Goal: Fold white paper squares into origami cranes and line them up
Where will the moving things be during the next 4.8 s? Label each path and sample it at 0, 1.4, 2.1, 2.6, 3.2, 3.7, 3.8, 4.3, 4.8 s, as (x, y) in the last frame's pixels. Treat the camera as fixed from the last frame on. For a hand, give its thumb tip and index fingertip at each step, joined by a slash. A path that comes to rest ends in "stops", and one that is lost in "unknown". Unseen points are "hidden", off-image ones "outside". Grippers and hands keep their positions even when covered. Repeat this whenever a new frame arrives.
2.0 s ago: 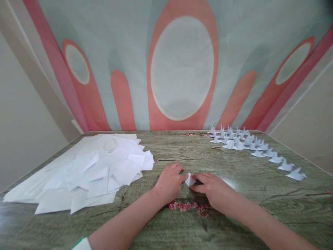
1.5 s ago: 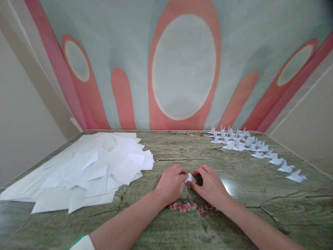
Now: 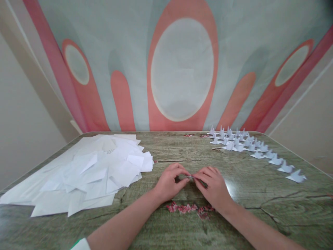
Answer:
left hand: (188, 179)/(190, 177) (188, 182)/(192, 175) (188, 182)/(192, 175) (187, 182)/(193, 176) (187, 184)/(192, 170) (187, 182)/(190, 167) stops

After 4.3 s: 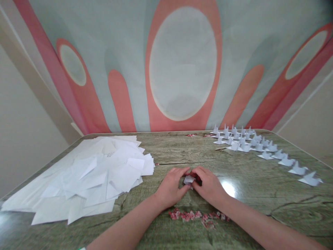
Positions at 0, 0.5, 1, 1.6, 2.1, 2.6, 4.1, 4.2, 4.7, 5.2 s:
left hand: (189, 188)/(191, 171) (186, 182)/(191, 172) stops

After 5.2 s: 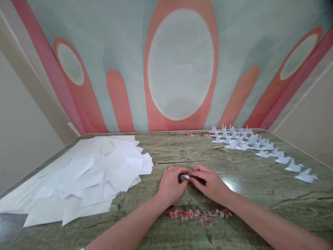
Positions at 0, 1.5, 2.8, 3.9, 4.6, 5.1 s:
left hand: (186, 181)/(190, 175) (187, 181)/(191, 177) (187, 181)/(189, 183) (186, 182)/(186, 185) (186, 184)/(187, 187) (192, 191)/(190, 182)
right hand: (192, 180)/(187, 178) (192, 179)/(190, 179) (193, 178)/(192, 181) stops

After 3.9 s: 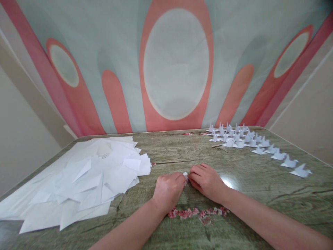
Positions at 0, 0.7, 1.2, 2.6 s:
left hand: (184, 182)/(185, 184) (184, 184)/(185, 186) (190, 190)/(188, 181) (195, 200)/(189, 181)
right hand: (190, 177)/(191, 180) (190, 178)/(192, 181) (191, 180)/(190, 181) (189, 194)/(189, 194)

